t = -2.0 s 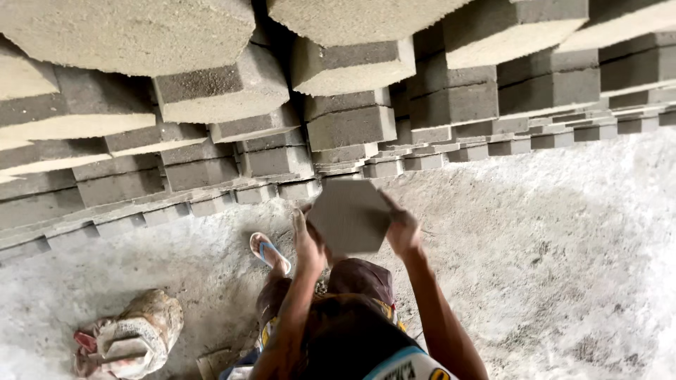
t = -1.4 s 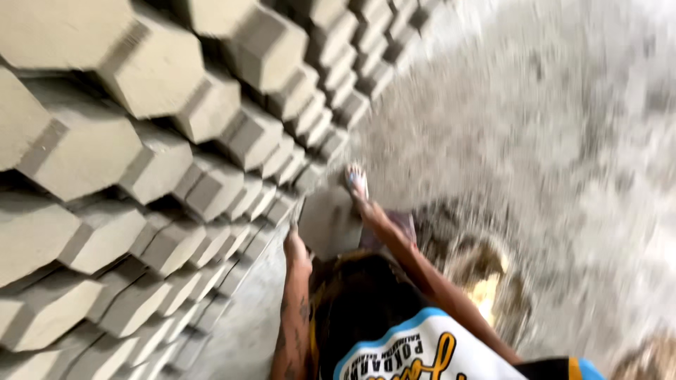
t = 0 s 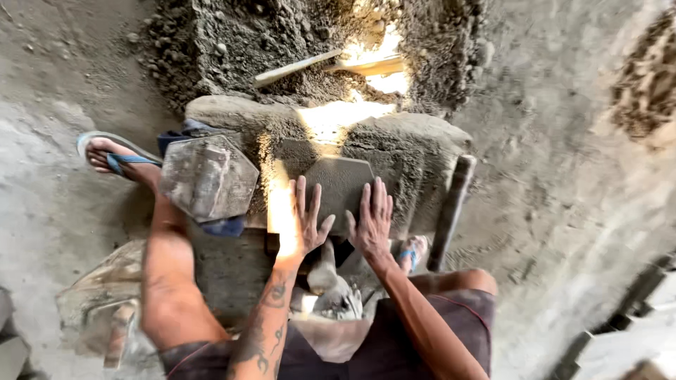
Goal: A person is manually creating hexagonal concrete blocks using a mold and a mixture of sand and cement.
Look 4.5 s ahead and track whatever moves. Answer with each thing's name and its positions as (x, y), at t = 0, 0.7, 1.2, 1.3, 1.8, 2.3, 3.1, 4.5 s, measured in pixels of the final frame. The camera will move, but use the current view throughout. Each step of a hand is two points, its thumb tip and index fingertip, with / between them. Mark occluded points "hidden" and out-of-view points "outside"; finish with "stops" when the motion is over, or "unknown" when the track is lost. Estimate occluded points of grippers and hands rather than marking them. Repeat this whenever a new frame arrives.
steel hexagonal mold with two handles: hidden (318, 230) (318, 230) (316, 225) (320, 236) (334, 257) (337, 180) (342, 160)
rectangular scraper blade: (298, 68) (298, 68) (298, 68) (298, 68) (298, 68) (298, 68) (298, 68) outside
left hand: (335, 214)/(320, 185) (304, 259)/(278, 245) (266, 219)/(253, 210) (267, 210)/(251, 204) (257, 218)/(256, 218) (234, 238)/(246, 235) (239, 169)/(242, 174) outside
right hand: (349, 211)/(369, 183) (339, 258)/(357, 244) (369, 209)/(378, 211) (371, 205)/(376, 209) (380, 227)/(381, 228) (427, 253)/(412, 262) (434, 189)/(418, 200) outside

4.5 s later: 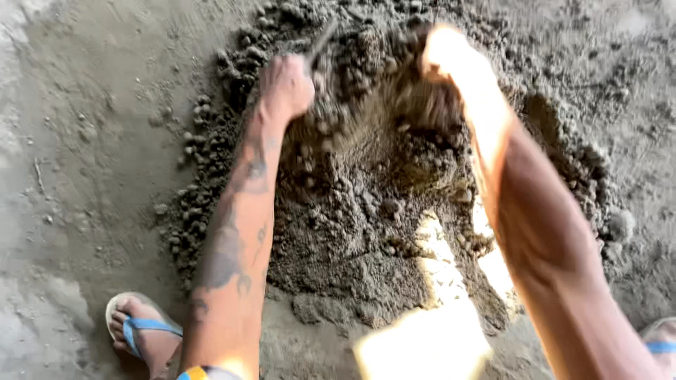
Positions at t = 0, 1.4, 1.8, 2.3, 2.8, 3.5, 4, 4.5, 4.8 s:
rectangular scraper blade: (319, 46) (363, 323) outside outside outside outside outside outside outside
rectangular scraper blade: hidden (595, 234) outside (484, 362) outside outside outside outside outside
left hand: (308, 77)/(310, 91) (382, 359)/(369, 293) outside outside outside outside outside outside outside
right hand: (436, 80)/(437, 61) (578, 350)/(637, 314) outside outside outside outside outside outside outside

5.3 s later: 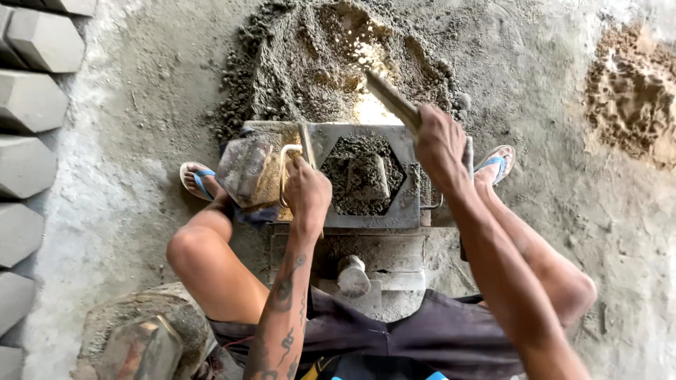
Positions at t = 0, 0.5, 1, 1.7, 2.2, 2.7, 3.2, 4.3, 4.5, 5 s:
rectangular scraper blade: (308, 164) (320, 144) (335, 151) (341, 158) (146, 250) (108, 379) (116, 364) (100, 369) stops
rectangular scraper blade: (395, 103) (412, 126) (400, 150) (386, 128) (148, 217) hidden hidden hidden hidden hidden
hexagonal press lid with reddish handle: (140, 350) (140, 350) (140, 350) (140, 350) (140, 350) (140, 350) (176, 349) (358, 173) (358, 168) (362, 178)
left hand: (314, 171)/(308, 161) (327, 162)/(325, 151) (338, 168)/(334, 162) (339, 142)/(341, 143) (128, 257)/(147, 244) outside/(94, 372) (113, 362)/(103, 358) (368, 171)/(361, 152) (382, 176)/(376, 151) (371, 177)/(371, 173)
right hand: (415, 130)/(414, 125) (421, 171)/(420, 159) (413, 190)/(409, 174) (401, 145)/(390, 135) (172, 262)/(168, 246) (176, 336)/(150, 341) (204, 325)/(183, 329) (375, 136)/(382, 155) (383, 137)/(385, 156) (390, 159)/(390, 175)

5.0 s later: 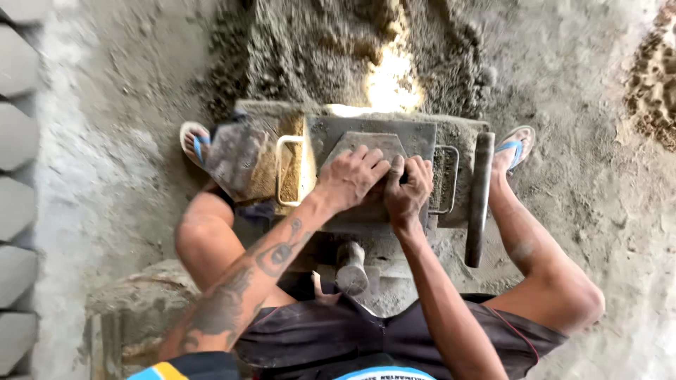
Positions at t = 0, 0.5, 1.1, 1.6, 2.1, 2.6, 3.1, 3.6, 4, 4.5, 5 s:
rectangular scraper blade: (106, 346) (106, 346) (106, 346) (106, 346) (106, 346) (106, 346) (106, 346) (106, 346) (106, 346) (120, 341) (159, 219)
hexagonal press lid with reddish handle: (368, 174) (365, 167) (361, 163) (361, 163) (361, 163) (361, 163) (368, 165) (169, 212) (133, 343) (146, 363) outside
thick metal rod: (478, 199) (477, 205) (473, 233) (379, 188) (369, 202) (432, 211) (430, 193) stops
left hand: (377, 175)/(378, 171) (374, 178)/(368, 159) (346, 204)/(338, 138) (346, 198)/(326, 127) (343, 197)/(319, 128) (368, 190)/(361, 139) (361, 179)/(362, 152) (188, 211)/(161, 191) (149, 350)/(125, 349) outside (114, 275)/(125, 284)
right hand: (401, 157)/(399, 175) (460, 226)/(462, 227) (432, 290)/(405, 308) (381, 190)/(376, 221) (368, 213)/(363, 243) (438, 210)/(419, 235) (391, 190)/(397, 165) (208, 225)/(171, 204) (161, 315)/(138, 312) (161, 325)/(142, 314) (161, 241)/(164, 237)

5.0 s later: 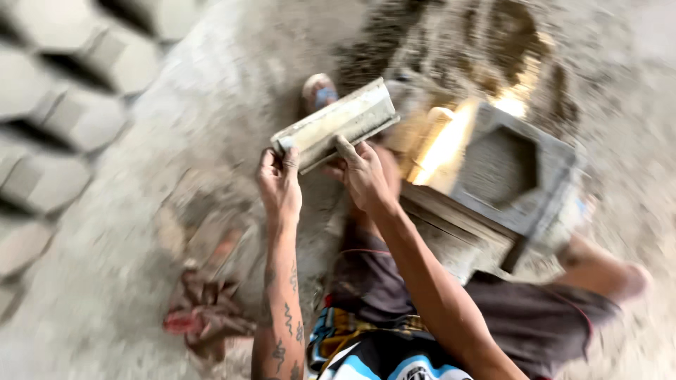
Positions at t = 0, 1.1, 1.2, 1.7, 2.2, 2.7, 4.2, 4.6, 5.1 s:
rectangular scraper blade: (334, 125) (454, 132) (451, 135) (569, 109) (581, 159) (581, 159) hidden hidden hidden
rectangular scraper blade: hidden (473, 146) (475, 143) (520, 154) (592, 170) (592, 170) hidden hidden hidden
flat bluish rectangular metal plate: hidden hidden hidden (461, 372) (461, 372) (450, 374) outside outside outside
left hand: (290, 148)/(289, 161) (495, 94)/(495, 89) (486, 108)/(485, 104) (595, 131)/(579, 134) outside (458, 360)/(453, 340) outside outside outside
right hand: (337, 140)/(332, 140) (482, 131)/(477, 137) (482, 134)/(478, 139) (670, 234)/(662, 227) outside (459, 354)/(441, 352) outside outside outside

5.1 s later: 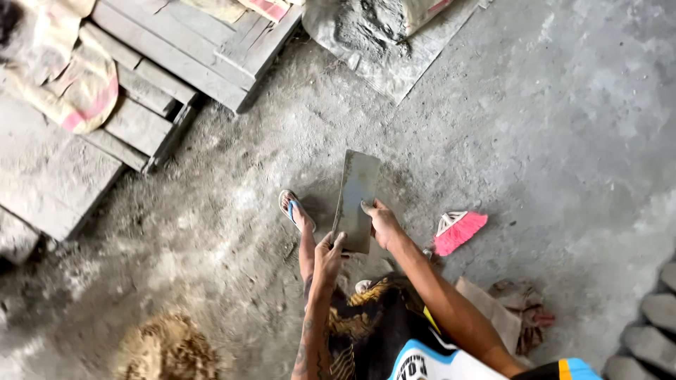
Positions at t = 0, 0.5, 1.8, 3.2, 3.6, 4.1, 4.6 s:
flat bluish rectangular metal plate: (356, 202) (352, 76) (390, 45) (301, 66) (241, 119) (226, 204) (196, 313)
left hand: (344, 232)/(348, 235) (330, 102)/(332, 109) (384, 39)/(387, 35) (266, 109)/(260, 106) (238, 179)/(234, 178) (225, 238)/(222, 235) (207, 305)/(203, 300)
right hand: (360, 201)/(361, 196) (351, 84)/(354, 84) (398, 46)/(396, 52) (307, 68)/(305, 66) (245, 116)/(241, 115) (227, 199)/(225, 201) (197, 297)/(199, 295)

